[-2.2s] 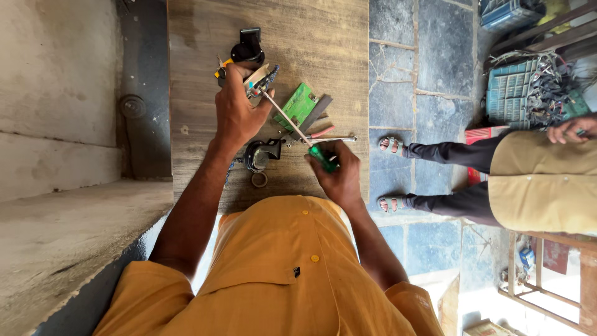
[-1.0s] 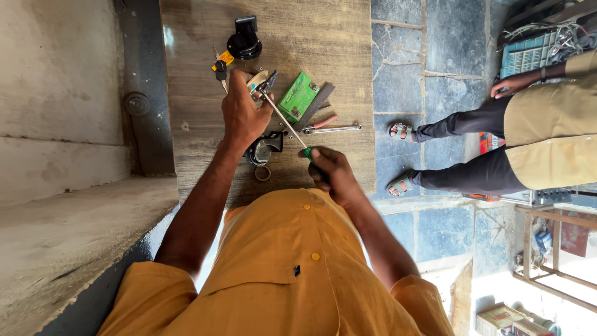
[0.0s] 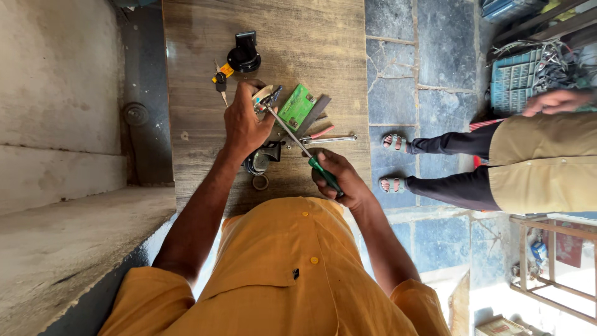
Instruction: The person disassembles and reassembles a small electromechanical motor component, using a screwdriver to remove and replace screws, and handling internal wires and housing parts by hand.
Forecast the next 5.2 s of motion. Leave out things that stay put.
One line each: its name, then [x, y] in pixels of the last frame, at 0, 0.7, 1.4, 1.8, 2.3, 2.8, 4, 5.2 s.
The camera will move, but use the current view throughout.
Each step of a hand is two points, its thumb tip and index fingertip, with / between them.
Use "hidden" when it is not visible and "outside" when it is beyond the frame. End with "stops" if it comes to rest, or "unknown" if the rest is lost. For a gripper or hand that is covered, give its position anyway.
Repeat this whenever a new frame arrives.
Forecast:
round brass motor housing: [264, 99] [250, 104] [245, 103] [256, 102] [264, 102] [272, 98] [282, 109] [284, 117]
dark flat metal file: [312, 116] [312, 116] [321, 109] [324, 106] [322, 114] stops
thin silver metal blade: hidden hidden hidden hidden hidden [306, 97] [293, 116] [302, 116]
left hand: [278, 109]/[259, 90] [243, 95]/[248, 87] [217, 91]/[256, 85] [231, 89]/[266, 87] [234, 79]/[272, 83] [237, 83]/[274, 76] [227, 88]/[299, 81] [264, 92]/[308, 84]
right hand: [311, 165]/[310, 155] [311, 170]/[314, 161] [311, 121]/[332, 110] [307, 125]/[305, 115] [318, 128]/[317, 119] [326, 102]/[330, 101] [299, 133]/[300, 128] [317, 126]/[311, 132]

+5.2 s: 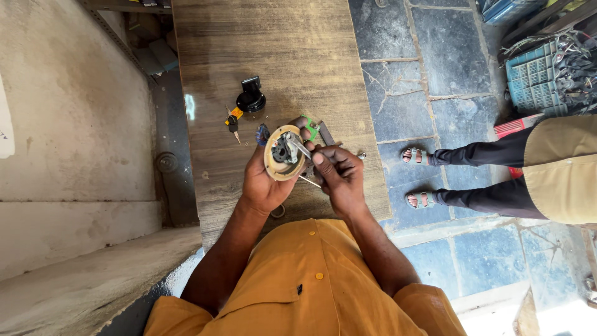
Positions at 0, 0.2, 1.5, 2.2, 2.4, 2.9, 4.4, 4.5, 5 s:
round brass motor housing: [285, 153] [287, 152] [289, 144] [257, 135] [248, 150] [243, 157] stops
green-handled screwdriver: [315, 184] [315, 184] [315, 184] [315, 183] [317, 185] [277, 173] [269, 176] stops
left hand: [264, 134]/[303, 121] [263, 133]/[304, 122] [296, 139]/[287, 118] [271, 140]/[261, 123] [257, 153]/[251, 137] [251, 161]/[245, 149] [247, 162]/[242, 154] stops
right hand: [317, 156]/[313, 162] [317, 156]/[312, 163] [306, 152]/[306, 142] [329, 201]/[333, 184] [333, 196]/[335, 187] [293, 188]/[287, 173] [283, 188]/[276, 171] [282, 190]/[271, 173] [274, 177]/[269, 172]

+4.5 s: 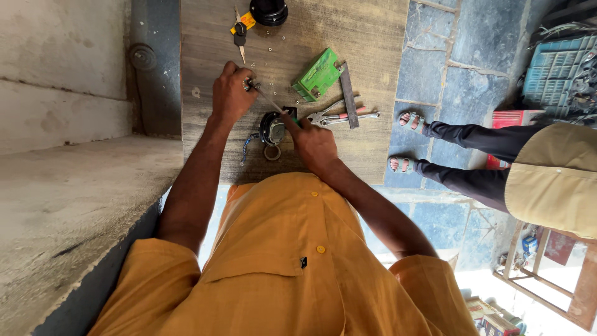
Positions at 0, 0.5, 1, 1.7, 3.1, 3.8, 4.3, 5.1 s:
round brass motor housing: [248, 85] [247, 85] [248, 85] [250, 88] [254, 90] [254, 89] [254, 72] [286, 62]
green-handled screwdriver: [284, 113] [281, 113] [283, 112] [283, 116] [289, 118] [291, 117] [323, 128] [406, 154]
left hand: [257, 91]/[252, 79] [256, 87]/[251, 77] [258, 88]/[253, 77] [257, 93]/[254, 80] [264, 99]/[256, 77] [261, 96]/[257, 76] [247, 58]/[253, 55] [260, 43]/[303, 31]
right hand: [293, 134]/[285, 112] [288, 118]/[283, 110] [300, 133]/[287, 111] [288, 121]/[283, 111] [305, 136]/[290, 113] [294, 120]/[291, 116] [322, 141]/[326, 133] [351, 113]/[335, 114]

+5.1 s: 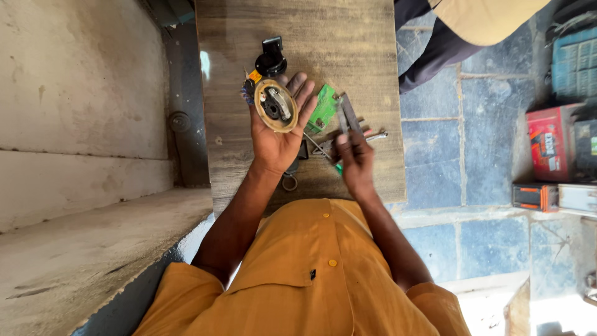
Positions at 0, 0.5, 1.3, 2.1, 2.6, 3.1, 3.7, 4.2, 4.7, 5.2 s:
round brass motor housing: [275, 105] [286, 120] [283, 130] [283, 138] [286, 141] [286, 127] [291, 133] [294, 140] stops
thin silver metal blade: [343, 123] [355, 118] [313, 122] [297, 137] [298, 142] [294, 130] [321, 132] [319, 136] stops
left hand: [253, 96]/[285, 80] [257, 119]/[285, 91] [272, 114]/[296, 100] [252, 120]/[293, 102] [253, 129]/[296, 106] [266, 118]/[289, 90] [263, 106]/[312, 102] [272, 115]/[315, 115] [274, 118]/[313, 114] [279, 123]/[316, 116]
right hand: [342, 136]/[330, 139] [363, 136]/[355, 118] [332, 134]/[330, 120] [305, 155]/[306, 137] [306, 160]/[307, 143] [301, 145]/[301, 129] [339, 138]/[334, 133] [334, 141]/[329, 148] [330, 143]/[328, 154] [329, 142]/[321, 158]

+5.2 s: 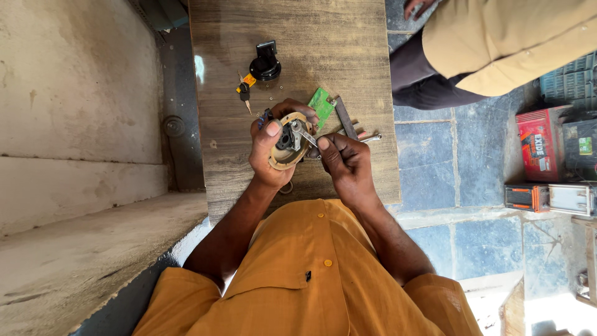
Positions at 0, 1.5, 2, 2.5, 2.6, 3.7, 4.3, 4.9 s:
round brass motor housing: [290, 141] [280, 106] [304, 123] [309, 126] [309, 124] [314, 115] [317, 112] [308, 117]
green-handled screwdriver: hidden [315, 148] [338, 156] stops
left hand: [270, 124]/[308, 116] [252, 94]/[285, 81] [320, 137]/[307, 102] [315, 140]/[313, 99] [313, 138]/[312, 97] [309, 116]/[317, 95] [309, 115]/[319, 95] [297, 113]/[310, 93]
right hand: [322, 142]/[314, 157] [318, 155]/[320, 160] [332, 135]/[336, 128] [316, 139]/[319, 128] [317, 137]/[320, 128] [315, 139]/[316, 132] [321, 131]/[322, 125] [316, 133]/[318, 123]

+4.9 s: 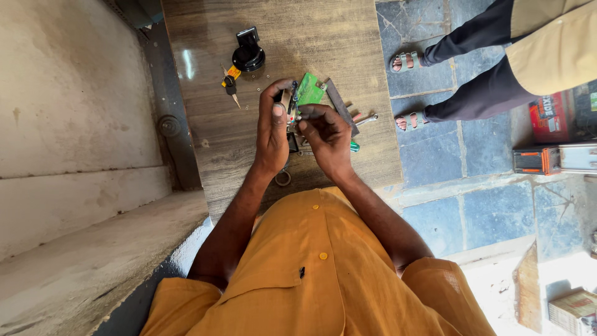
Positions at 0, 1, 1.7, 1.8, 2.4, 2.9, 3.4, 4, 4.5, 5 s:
round brass motor housing: [289, 110] [288, 110] [285, 108] [286, 106] [290, 105] [290, 110] [264, 113] [270, 106] [286, 109] [278, 102]
small metal nut: [300, 117] [303, 119] [298, 116] [297, 115] [299, 109] hidden hidden hidden [333, 175] [333, 175]
left hand: [275, 108]/[289, 83] [277, 107]/[285, 87] [279, 107]/[283, 89] [273, 104]/[283, 87] [283, 103]/[288, 87] [281, 104]/[287, 90] [234, 90]/[273, 88] [285, 124]/[277, 83] [305, 128]/[289, 82] [292, 119]/[275, 80]
right hand: [301, 125]/[303, 114] [298, 122]/[296, 117] [295, 118]/[294, 118] [297, 122]/[298, 114] [300, 116]/[298, 111] [310, 112]/[307, 115] [312, 167]/[305, 165] [314, 133]/[311, 129] [314, 126]/[312, 127] [338, 169]/[338, 167]

